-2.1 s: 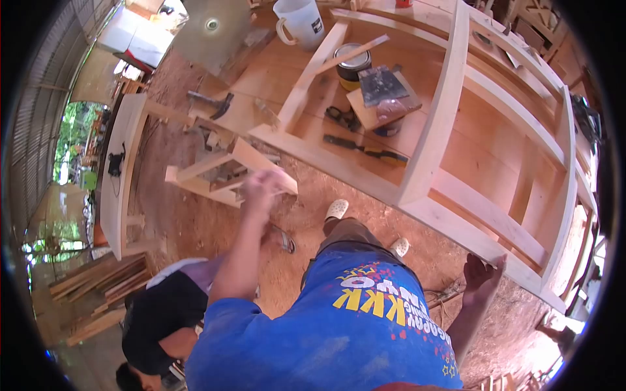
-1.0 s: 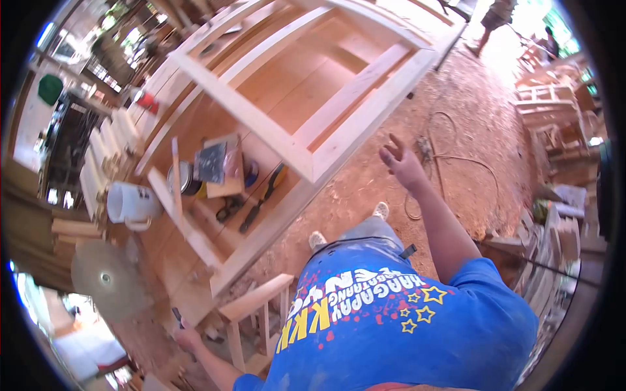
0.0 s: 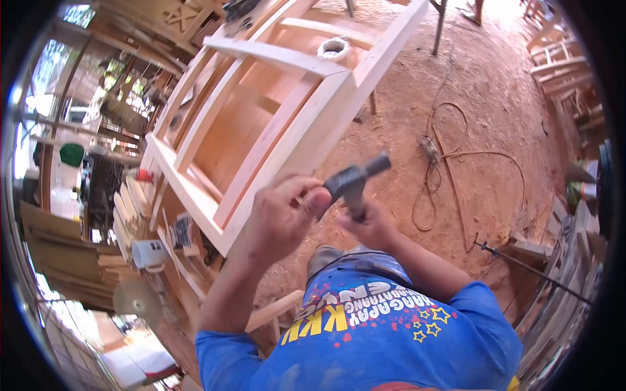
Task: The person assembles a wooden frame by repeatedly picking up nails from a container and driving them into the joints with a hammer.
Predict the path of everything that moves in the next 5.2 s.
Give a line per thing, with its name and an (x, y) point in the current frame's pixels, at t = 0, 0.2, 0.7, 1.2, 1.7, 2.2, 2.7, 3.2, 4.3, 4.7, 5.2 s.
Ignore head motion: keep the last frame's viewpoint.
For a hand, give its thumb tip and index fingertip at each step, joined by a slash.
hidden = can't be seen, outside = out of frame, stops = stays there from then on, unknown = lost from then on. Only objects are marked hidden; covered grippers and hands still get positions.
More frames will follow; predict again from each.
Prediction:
claw hammer with wooden handle: (354, 195) (408, 177) (346, 122) (305, 111) (340, 77) (392, 141) (384, 135) (381, 120) (402, 119) (406, 119) (381, 119)
thin metal nail: hidden hidden hidden hidden (344, 54) (356, 81) stops
left hand: (329, 193)/(320, 193) (311, 101)/(320, 99) (340, 39)/(343, 38) (325, 41)/(335, 41) (351, 53)/(353, 51) (361, 80)/(363, 81) (363, 81)/(363, 80) (361, 81)/(363, 81) (335, 96)/(342, 67) stops
right hand: (338, 220)/(340, 209) (385, 190)/(390, 190) (396, 135)/(384, 142) (363, 119)/(350, 133) (372, 107)/(365, 122) (374, 157)/(371, 169) (363, 153)/(359, 164) (360, 133)/(355, 145) (370, 138)/(366, 143) (375, 139)/(368, 148) (356, 140)/(351, 149)

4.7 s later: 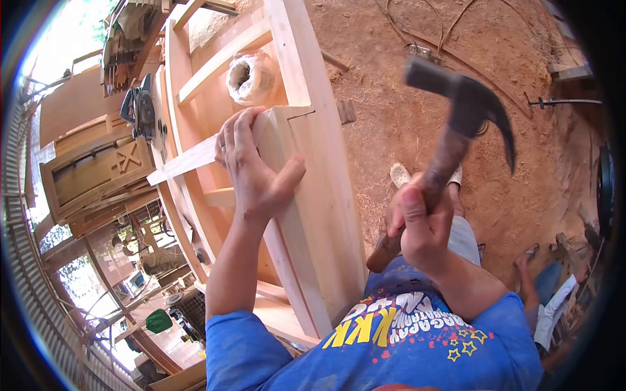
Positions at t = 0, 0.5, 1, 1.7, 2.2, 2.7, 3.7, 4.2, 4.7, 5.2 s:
claw hammer with wooden handle: (442, 164) (397, 173) (407, 177) (413, 178) (382, 177) (416, 170) (356, 165) (413, 163) (417, 181) (412, 161)
left hand: (292, 159)/(261, 113) (291, 158)/(259, 113) (295, 160)/(248, 112) (305, 194)/(271, 172) (305, 195)/(273, 178) (294, 162)/(247, 115) (297, 183)/(251, 116) (298, 156)/(256, 112) (296, 155)/(261, 116) (294, 155)/(259, 116)
right hand: (401, 189)/(399, 204) (373, 196)/(376, 209) (384, 189)/(389, 202) (378, 201)/(379, 206) (366, 197)/(371, 204) (390, 190)/(397, 190) (317, 194)/(346, 169) (387, 186)/(388, 198) (382, 197)/(386, 213) (379, 185)/(380, 196)

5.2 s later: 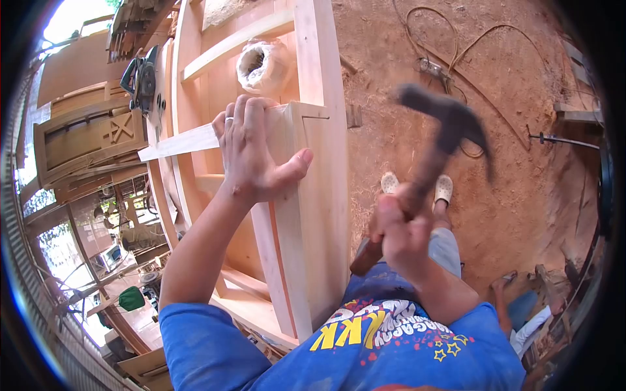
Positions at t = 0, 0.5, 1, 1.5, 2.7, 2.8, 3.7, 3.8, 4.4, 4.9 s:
claw hammer with wooden handle: (421, 181) (387, 188) (418, 181) (397, 191) (405, 141) (424, 139) (453, 41) (457, 47) (427, 23) (375, 46)
left hand: (302, 155)/(272, 109) (302, 153)/(270, 109) (301, 154)/(270, 110) (300, 153)/(269, 110) (299, 152)/(264, 112) (295, 152)/(263, 108) (253, 124)/(249, 140) (257, 127)/(248, 139) (289, 147)/(224, 149) (309, 169)/(235, 155)
right hand: (385, 199)/(383, 210) (362, 203)/(366, 217) (372, 205)/(377, 211) (359, 199)/(358, 202) (372, 158)/(378, 168) (400, 150)/(407, 159) (447, 48)/(455, 49) (449, 53)/(456, 53) (432, 21)/(429, 12) (385, 48)/(367, 47)

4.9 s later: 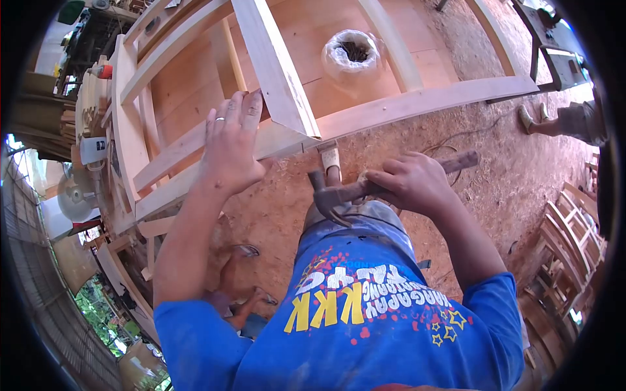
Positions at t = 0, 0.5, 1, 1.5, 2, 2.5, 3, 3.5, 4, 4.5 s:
claw hammer with wooden handle: (381, 184) (370, 175) (369, 173) (371, 174) (387, 183) (373, 182) (372, 229) (384, 166) (420, 175) (446, 78)
left hand: (268, 158)/(254, 92) (267, 156)/(255, 92) (268, 154)/(260, 115) (270, 155)/(257, 127) (264, 159)/(246, 129) (262, 157)/(248, 129) (264, 158)/(247, 130) (267, 154)/(252, 128) (276, 154)/(250, 132) (273, 148)/(257, 126)
right hand: (381, 190)/(379, 178) (366, 185)/(365, 168) (369, 185)/(367, 170) (371, 187)/(371, 172) (387, 196)/(397, 179) (367, 203)/(384, 184) (373, 244)/(379, 220) (375, 190)/(390, 165) (409, 188)/(420, 183) (434, 80)/(441, 91)

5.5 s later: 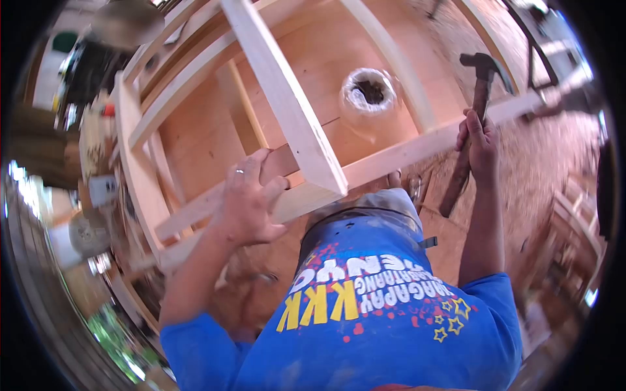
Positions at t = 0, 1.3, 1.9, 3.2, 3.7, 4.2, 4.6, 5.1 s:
claw hammer with wooden handle: (472, 127) (314, 283) (302, 261) (299, 256) (307, 263) (362, 299) (421, 238) (461, 120)
left hand: (287, 218)/(281, 184) (289, 211)/(284, 144) (287, 215)/(289, 147) (285, 203)/(281, 140) (284, 209)/(283, 153) (291, 209)/(284, 160) (295, 213)/(286, 161) (332, 194)/(335, 152)
right hand: (474, 111)/(464, 119) (313, 283)/(302, 271) (310, 257)/(299, 256) (297, 248)/(286, 253) (294, 258)/(293, 260) (355, 308)/(359, 309) (405, 240)/(409, 244) (445, 115)/(449, 118)

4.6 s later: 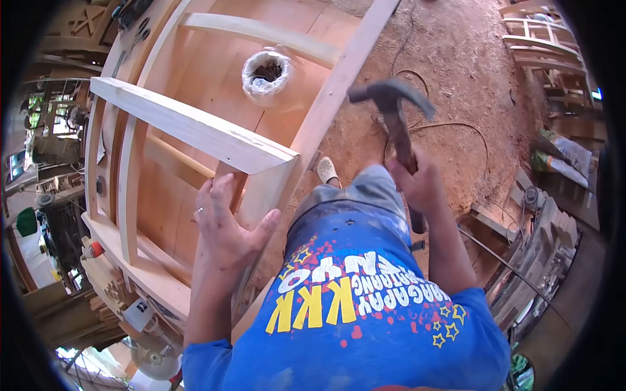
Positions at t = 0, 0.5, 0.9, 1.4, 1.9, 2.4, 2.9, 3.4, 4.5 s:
claw hammer with wooden handle: (403, 152) (348, 28) (333, 22) (330, 23) (329, 23) (328, 21) (335, 24) (332, 141) (325, 166)
left hand: (271, 214)/(230, 177) (285, 174)/(256, 138) (272, 118)/(268, 128) (262, 73)/(264, 73) (264, 63)/(266, 66) (150, 91)/(155, 93) (224, 264)/(217, 249) (242, 306)/(203, 312) (237, 297)/(187, 293)
right hand: (389, 164)/(397, 166) (331, 36)/(338, 36) (322, 32)/(328, 31) (326, 33)/(328, 32) (328, 35)/(330, 33) (329, 35)/(329, 33) (326, 31)/(330, 31) (315, 147)/(318, 132) (320, 186)/(321, 171)

